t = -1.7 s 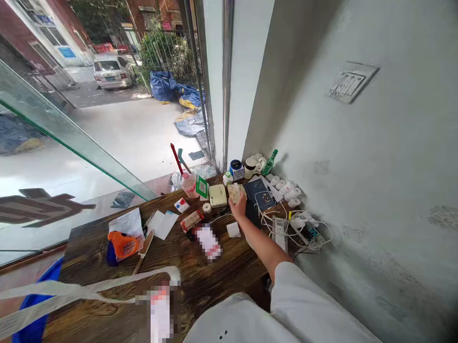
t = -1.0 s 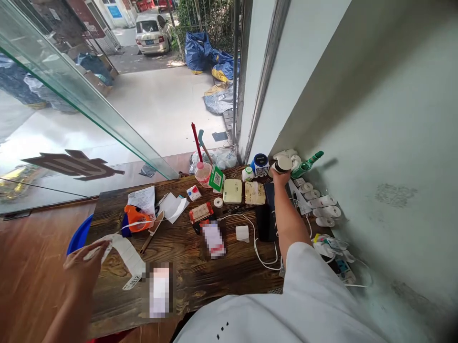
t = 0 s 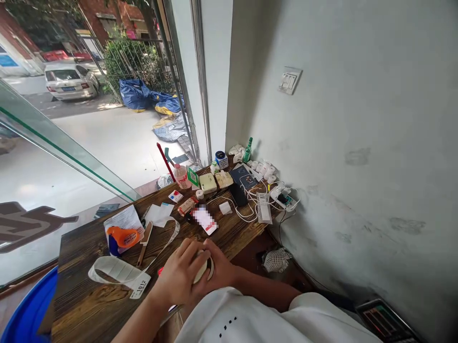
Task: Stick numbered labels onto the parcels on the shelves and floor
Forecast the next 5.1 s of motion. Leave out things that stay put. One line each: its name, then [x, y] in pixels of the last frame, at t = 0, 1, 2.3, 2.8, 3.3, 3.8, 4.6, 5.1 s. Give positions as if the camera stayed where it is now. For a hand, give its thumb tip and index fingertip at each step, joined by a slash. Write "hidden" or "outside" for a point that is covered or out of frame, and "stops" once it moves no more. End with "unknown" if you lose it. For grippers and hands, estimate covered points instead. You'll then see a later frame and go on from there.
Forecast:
cream travel cup with dark band: [236, 212] hidden hidden hidden hidden [258, 223] [238, 174] [233, 150]
cream cup lid: [198, 265] hidden hidden hidden hidden [255, 211] [235, 164] [232, 146]

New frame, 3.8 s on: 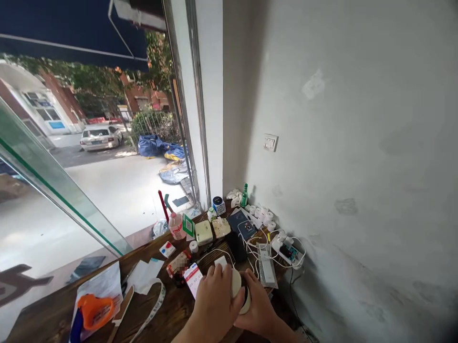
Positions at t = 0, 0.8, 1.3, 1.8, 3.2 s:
cream travel cup with dark band: [243, 295] [231, 227] [229, 197] [226, 199] hidden
cream cup lid: [233, 284] [226, 217] [228, 193] [227, 194] hidden
long strip of numbered labels: [150, 310] [150, 310] [150, 310] [119, 309] hidden
left hand: [239, 285]/[232, 274] [234, 231]/[233, 224] [166, 288]/[149, 294] [150, 299]/[149, 299] unknown
right hand: [237, 313]/[233, 281] [236, 246]/[229, 236] [226, 201]/[233, 197] unknown

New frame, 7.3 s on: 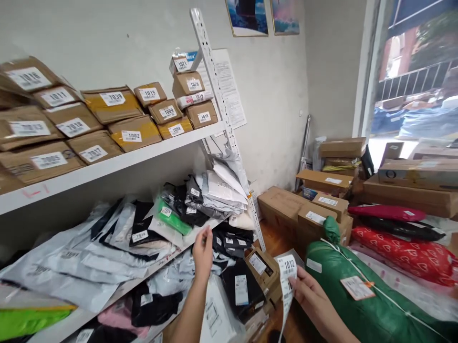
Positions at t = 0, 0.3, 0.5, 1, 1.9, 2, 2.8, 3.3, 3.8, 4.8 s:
long strip of numbered labels: [287, 291] [249, 228] [238, 223] [227, 212] [235, 199] [235, 198] [235, 199] [230, 209] [228, 211] [224, 217]
pale pink mailer bag: [223, 191] [223, 191] [223, 191] [226, 185] [226, 176] [225, 176] [225, 176] [225, 183] stops
label 1012: [288, 265] [253, 221] [240, 217] hidden hidden hidden hidden [226, 206] [224, 204] [221, 210]
left hand: [211, 233]/[210, 228] [211, 191]/[205, 188] [221, 185]/[214, 180] [215, 184]/[214, 181] [210, 191]/[209, 189] [211, 191]/[209, 189] [211, 191]/[209, 189] [221, 197]/[220, 199] [223, 200]/[220, 201] [219, 209]/[218, 207]
right hand: [289, 278]/[281, 268] [246, 217]/[246, 220] [235, 203]/[234, 207] [228, 186]/[226, 192] [238, 179]/[238, 182] [238, 180]/[239, 184] [237, 182]/[238, 187] [227, 190]/[228, 196] [226, 194]/[227, 197] [221, 199]/[221, 203]

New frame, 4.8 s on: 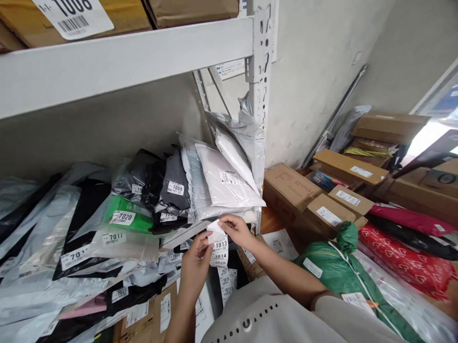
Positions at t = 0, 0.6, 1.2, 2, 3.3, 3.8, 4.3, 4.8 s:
long strip of numbered labels: [222, 267] [212, 267] [231, 257] [247, 239] [256, 225] [269, 222] [242, 212] [236, 218]
white mailer bag: [235, 155] [235, 155] [235, 155] [235, 155] [235, 155] [237, 157] [244, 156] [244, 156]
label 1012: [216, 230] [212, 217] [208, 206] [208, 206] hidden hidden hidden hidden
label 1013: [220, 245] [205, 252] [235, 225] [253, 198] [258, 174] stops
label 1014: [220, 256] [207, 262] [232, 237] [242, 223] [257, 199] [270, 184] [230, 181] [222, 185]
label 1026: [221, 264] hidden hidden [245, 233] [257, 208] [269, 193] [236, 191] [227, 196]
label 1027: hidden hidden hidden [247, 241] [256, 216] [268, 202] [239, 201] [230, 207]
left hand: [214, 245]/[211, 234] [200, 251]/[201, 249] [225, 229]/[227, 228] [235, 211]/[232, 221] [240, 188]/[246, 177] [219, 163]/[219, 168] [221, 180]/[225, 187] [222, 179]/[219, 183]
right hand: [219, 223]/[219, 227] [207, 222]/[203, 216] [230, 228]/[231, 223] [243, 208]/[244, 206] [256, 201]/[253, 201] [274, 184]/[267, 184] [237, 179]/[235, 189] [227, 184]/[227, 194]

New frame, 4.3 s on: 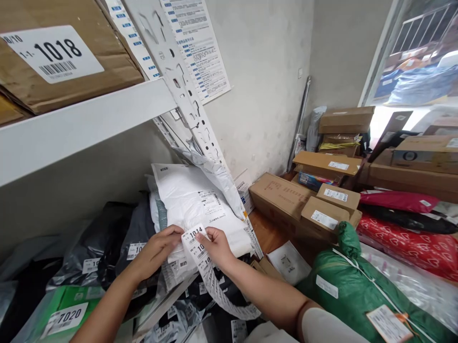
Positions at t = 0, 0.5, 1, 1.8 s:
long strip of numbered labels: [210, 276] [206, 285] [206, 295] [249, 284]
label 1014: [195, 232] [187, 239] [188, 238] [190, 205]
label 1026: [200, 247] [192, 255] [192, 255] [239, 266]
label 1027: [205, 260] [197, 270] [198, 271] [247, 280]
left hand: [178, 240]/[189, 244] [183, 236]/[182, 238] [184, 237]/[182, 239] [235, 279]/[225, 259]
right hand: [196, 234]/[201, 242] [189, 242]/[194, 250] [191, 250]/[209, 258] [243, 264]/[244, 271]

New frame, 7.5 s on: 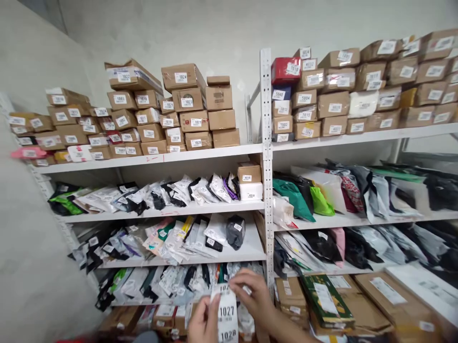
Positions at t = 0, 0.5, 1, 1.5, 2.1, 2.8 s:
long strip of numbered labels: [228, 319] [184, 210] [181, 195] [195, 187] [207, 179] [201, 179]
label 1026: [224, 288] [194, 148] [198, 127] [217, 141] [215, 141] [213, 141]
label 1027: [227, 312] [189, 194] [187, 186] [208, 160] [212, 146] [221, 120]
left hand: [214, 282]/[210, 303] [187, 191]/[188, 194] [183, 182]/[184, 186] [202, 158]/[203, 161] [207, 148]/[209, 151] [203, 153]/[203, 155]
right hand: [231, 285]/[226, 286] [194, 147]/[199, 148] [196, 125]/[201, 125] [217, 142]/[221, 135] [207, 143]/[209, 144] [239, 116]/[234, 123]

